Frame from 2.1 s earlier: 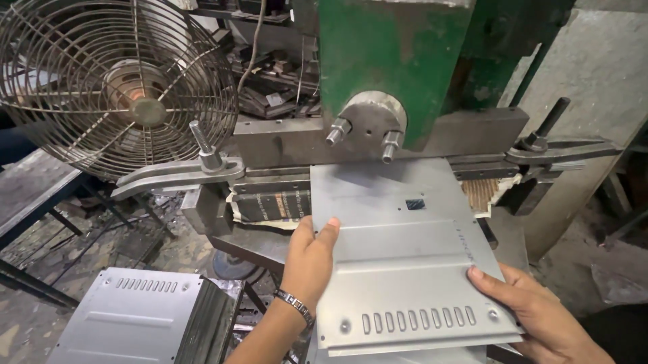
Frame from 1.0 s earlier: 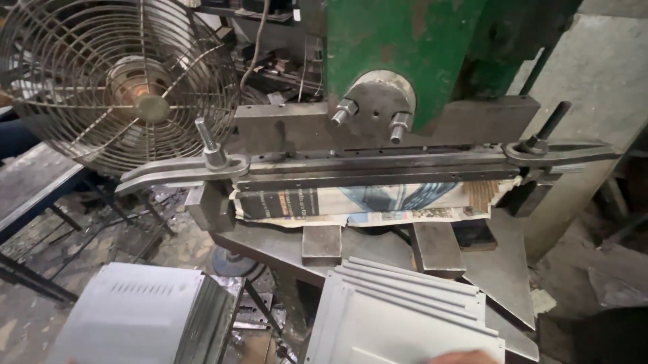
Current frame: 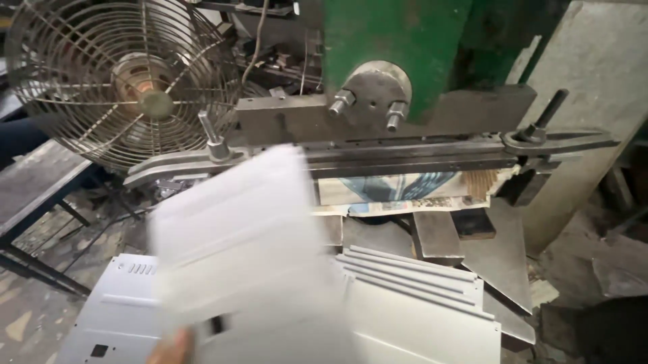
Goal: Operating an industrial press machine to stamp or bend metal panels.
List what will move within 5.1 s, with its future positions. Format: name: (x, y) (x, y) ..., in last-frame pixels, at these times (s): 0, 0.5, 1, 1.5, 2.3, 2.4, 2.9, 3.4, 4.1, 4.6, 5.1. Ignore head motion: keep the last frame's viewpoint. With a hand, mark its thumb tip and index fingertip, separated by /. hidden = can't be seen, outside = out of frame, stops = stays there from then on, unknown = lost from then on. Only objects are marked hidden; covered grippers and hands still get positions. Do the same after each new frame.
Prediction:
vented gray metal panel: (253, 278) (399, 244) (402, 244) (400, 264) (407, 246) (407, 237) (411, 237) (410, 247) (405, 331) (404, 318) (387, 320)
stack of bent metal panels: (415, 283) (415, 283) (415, 283) (415, 283) (415, 283) (415, 283) (415, 283) (415, 283) (415, 283) (406, 288) (400, 295)
left hand: (212, 336)/(220, 318) (339, 237)/(349, 235) (339, 238)/(350, 237) (331, 258)/(338, 251) (332, 249)/(299, 230) (338, 245)/(328, 237) (338, 237)/(351, 235) (337, 255)/(340, 246) (329, 339)/(317, 319) (353, 295)/(346, 297) (355, 293)/(341, 300)
right hand: (580, 317)/(551, 306) (460, 234)/(448, 244) (460, 238)/(447, 244) (460, 265)/(464, 245) (473, 248)/(463, 255) (477, 234)/(464, 243) (474, 225)/(463, 233) (474, 240)/(461, 245) unknown

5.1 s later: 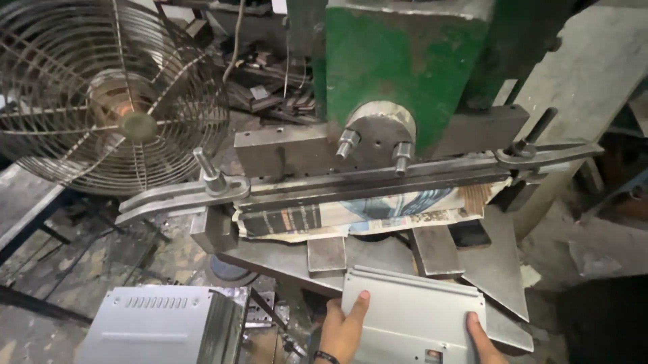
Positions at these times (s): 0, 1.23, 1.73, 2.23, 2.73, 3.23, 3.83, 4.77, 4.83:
vented gray metal panel: (410, 334) outside stops
vented gray metal panel: (144, 342) (144, 342) (213, 338) (259, 335) (403, 251) (406, 258) (404, 288) (409, 245) (409, 247)
left hand: (365, 295)/(350, 301) (102, 283)/(101, 300) unknown

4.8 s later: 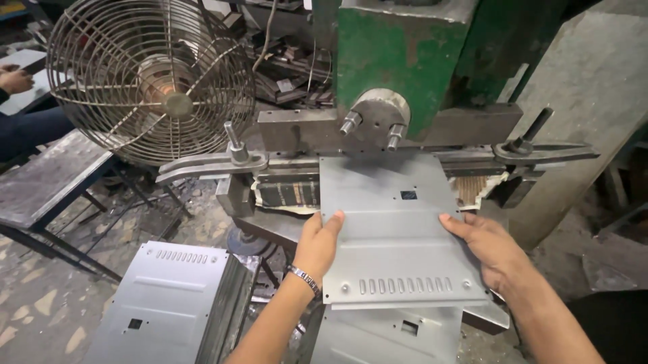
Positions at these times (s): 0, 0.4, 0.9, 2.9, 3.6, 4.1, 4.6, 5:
vented gray metal panel: (395, 229) (397, 230) (392, 238) (397, 339) (401, 358) stops
vented gray metal panel: (164, 310) (164, 310) (164, 310) (186, 340) (393, 241) (392, 241) (392, 242) (368, 289)
left hand: (339, 212)/(337, 219) (341, 214)/(336, 212) (339, 232)/(336, 231) outside (340, 233)/(352, 235) (336, 230)/(349, 231) (342, 235)/(348, 232) (353, 260)/(343, 251)
right hand: (444, 218)/(438, 222) (445, 219)/(440, 225) (454, 240)/(449, 238) (417, 328)/(406, 330) (448, 232)/(440, 240) (444, 234)/(434, 238) (447, 239)/(436, 239) (415, 271)/(434, 232)

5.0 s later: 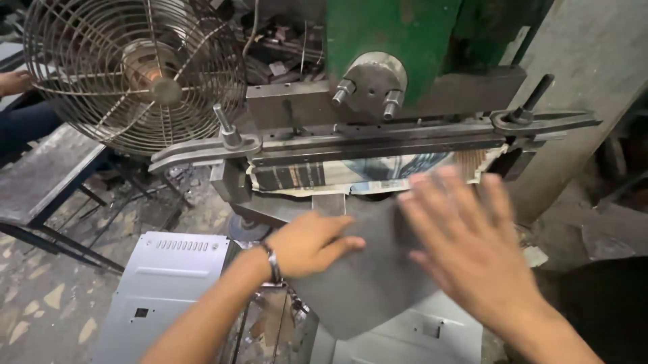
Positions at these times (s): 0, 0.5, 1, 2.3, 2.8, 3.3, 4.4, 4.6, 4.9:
vented gray metal panel: (375, 263) (389, 217) (396, 209) (400, 316) stops
vented gray metal panel: (162, 298) (162, 298) (162, 298) (162, 298) (205, 296) (234, 295) (393, 211) (393, 213) (387, 217)
left hand: (356, 237)/(346, 229) (338, 201)/(318, 187) (337, 197)/(344, 199) (174, 208)/(169, 208) unknown
right hand: (420, 246)/(439, 205) (441, 209)/(433, 216) (446, 198)/(440, 208) (527, 282)/(527, 277) (500, 295)/(488, 294) (431, 282)/(409, 278) (451, 198)/(448, 203) (450, 200)/(449, 205) (450, 211)/(446, 212)

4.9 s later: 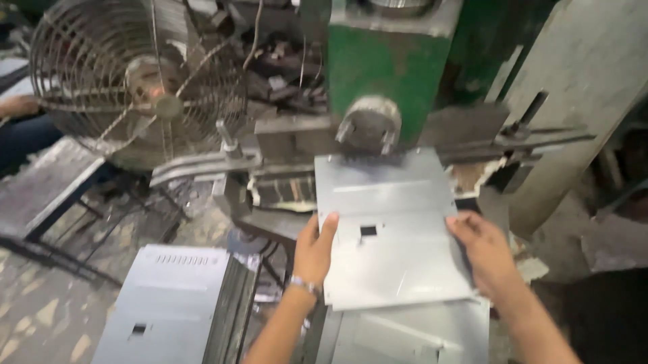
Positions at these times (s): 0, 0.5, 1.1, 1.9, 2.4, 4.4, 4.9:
vented gray metal panel: (391, 229) (367, 270) (387, 236) (398, 220) (399, 221) hidden (412, 326)
vented gray metal panel: (164, 313) (164, 313) (164, 313) (164, 313) (164, 313) (334, 259) (400, 217)
left hand: (336, 211)/(341, 216) (348, 233)/(325, 239) (336, 214)/(299, 194) (343, 196)/(344, 196) (342, 196)/(343, 197) unknown
right hand: (452, 221)/(448, 222) (417, 253)/(433, 209) (444, 231)/(429, 235) (455, 210)/(446, 216) (453, 209)/(443, 219) (415, 240)/(393, 252) (445, 190)/(441, 195)

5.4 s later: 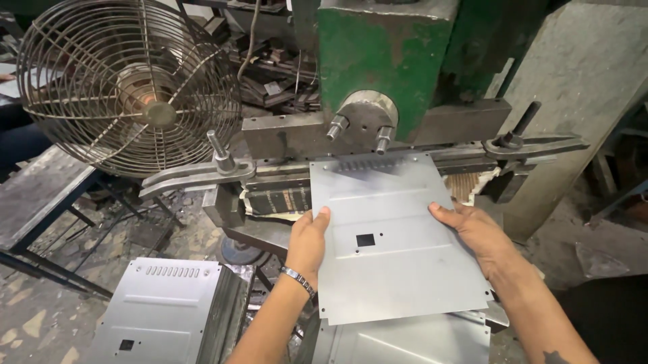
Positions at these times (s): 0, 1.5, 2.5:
left hand: (325, 209)/(335, 209) (334, 207)/(299, 188) (330, 209)/(334, 207)
right hand: (433, 206)/(429, 209) (442, 245)/(429, 254) (444, 235)/(433, 233)

